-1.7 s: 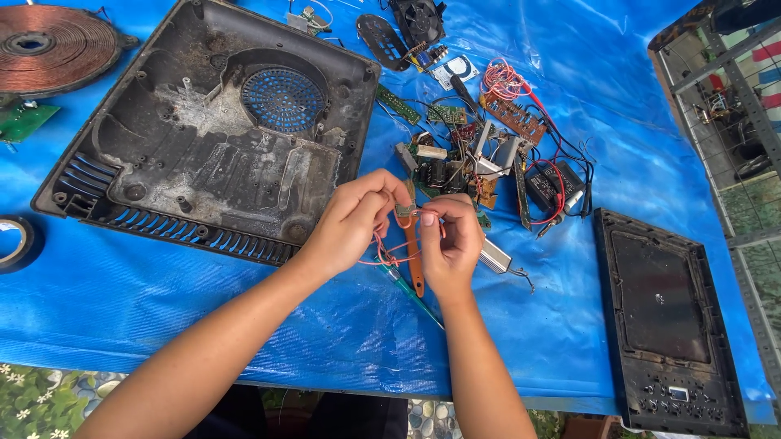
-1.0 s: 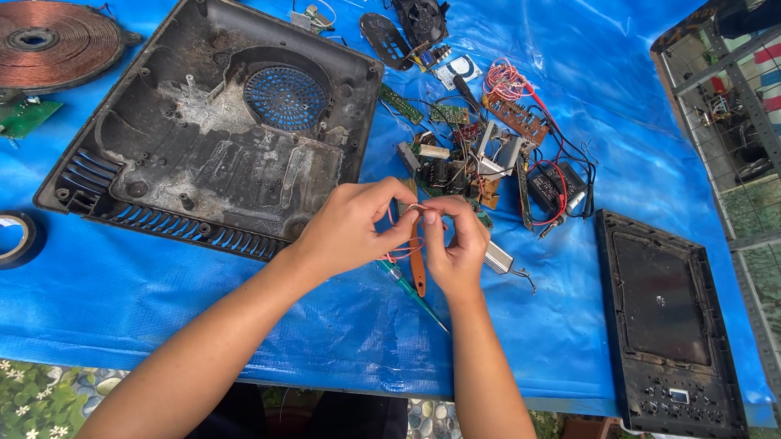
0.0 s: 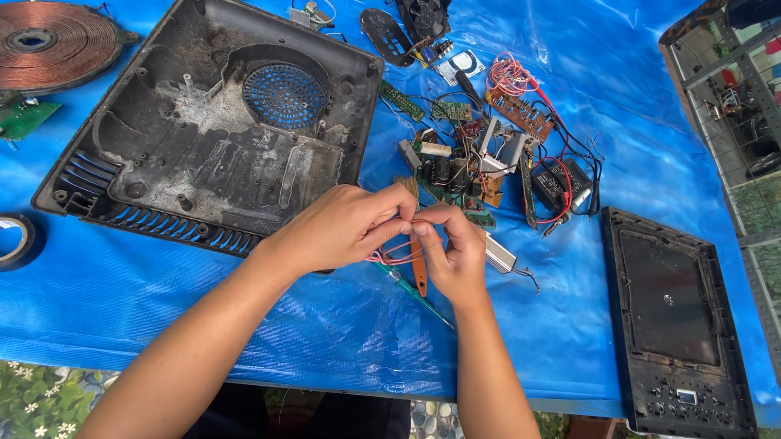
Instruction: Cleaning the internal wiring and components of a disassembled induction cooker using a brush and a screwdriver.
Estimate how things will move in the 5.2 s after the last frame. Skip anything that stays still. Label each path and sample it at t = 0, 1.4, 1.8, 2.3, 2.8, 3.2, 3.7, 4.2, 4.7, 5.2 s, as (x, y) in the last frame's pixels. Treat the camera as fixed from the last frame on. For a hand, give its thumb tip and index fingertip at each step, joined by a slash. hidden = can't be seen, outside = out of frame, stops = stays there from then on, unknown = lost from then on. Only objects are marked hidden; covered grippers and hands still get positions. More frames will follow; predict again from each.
left hand: (402, 222)/(403, 221) (419, 225)/(421, 234) (419, 228)/(419, 240) (421, 229)/(423, 236) (416, 232)/(425, 234) (414, 232)/(434, 224) (416, 224)/(422, 223) (413, 227)/(426, 222) (416, 219)/(413, 223) (404, 216)/(413, 215)
right hand: (421, 219)/(412, 224) (431, 226)/(421, 230) (432, 228)/(422, 233) (433, 229)/(427, 235) (437, 225)/(426, 232) (437, 224)/(426, 231) (437, 225)/(430, 223) (434, 226)/(428, 225) (439, 219)/(432, 216) (437, 215)/(429, 213)

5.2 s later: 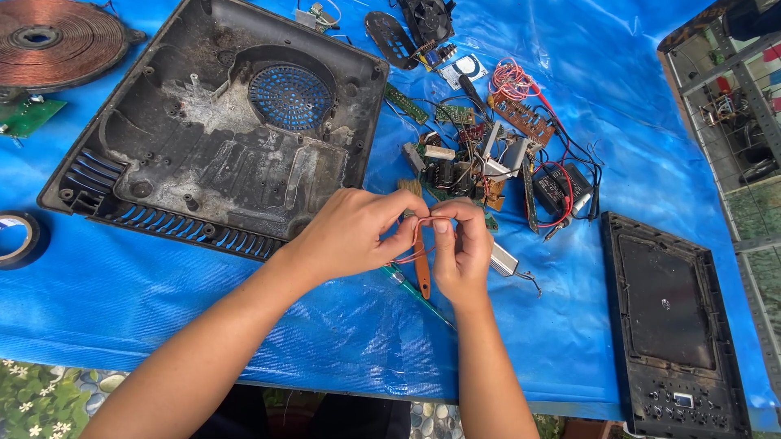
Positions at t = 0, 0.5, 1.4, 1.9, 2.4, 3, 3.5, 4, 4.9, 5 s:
thin pink wire: (415, 241) (405, 253) (409, 219) (417, 217) (420, 229) (416, 221) (419, 217) (415, 220) (438, 222) (437, 222)
left hand: (412, 217)/(420, 216) (400, 240)/(402, 247) (407, 205)/(403, 202) (407, 214)/(397, 222) (406, 229)/(406, 227) (399, 224)/(402, 226) (403, 222)/(399, 221) (400, 229)/(394, 229) (414, 231)/(411, 233) (416, 227)/(414, 229)
right hand: (444, 217)/(436, 215) (424, 231)/(416, 229) (417, 217)/(401, 226) (413, 222)/(402, 240) (417, 232)/(411, 249) (408, 229)/(402, 248) (414, 224)/(406, 243) (405, 231)/(397, 249) (442, 213)/(428, 231) (442, 215)/(427, 232)

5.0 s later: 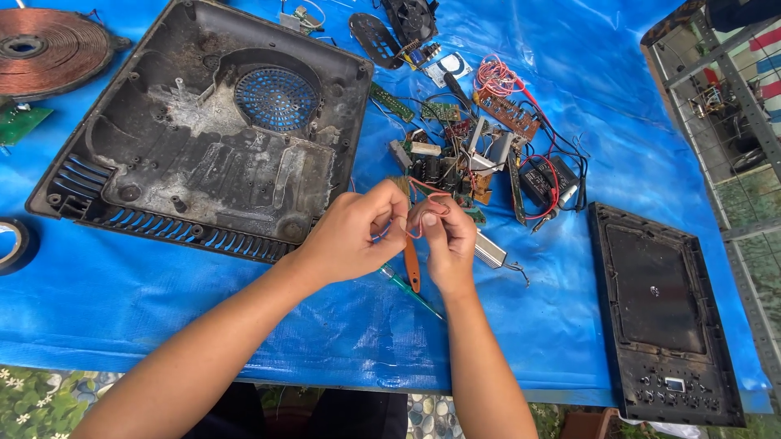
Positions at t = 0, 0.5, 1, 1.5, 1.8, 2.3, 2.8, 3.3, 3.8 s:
thin pink wire: (422, 215) (415, 213) (410, 216) (414, 217) (419, 217) (415, 217) (398, 229) (411, 222) (413, 210)
left hand: (401, 221)/(399, 222) (403, 219)/(399, 216) (392, 228)/(392, 227) (395, 228)/(394, 228) (402, 220)/(398, 222) (396, 212)/(403, 220) (386, 178)/(389, 213) (406, 216)/(414, 209) (401, 214)/(396, 219)
right hand: (427, 208)/(413, 225) (407, 219)/(403, 238) (398, 222)/(405, 243) (414, 214)/(413, 234) (418, 215)/(413, 234) (412, 217)/(407, 240) (415, 213)/(410, 238) (413, 211)/(409, 236) (403, 214)/(403, 240)

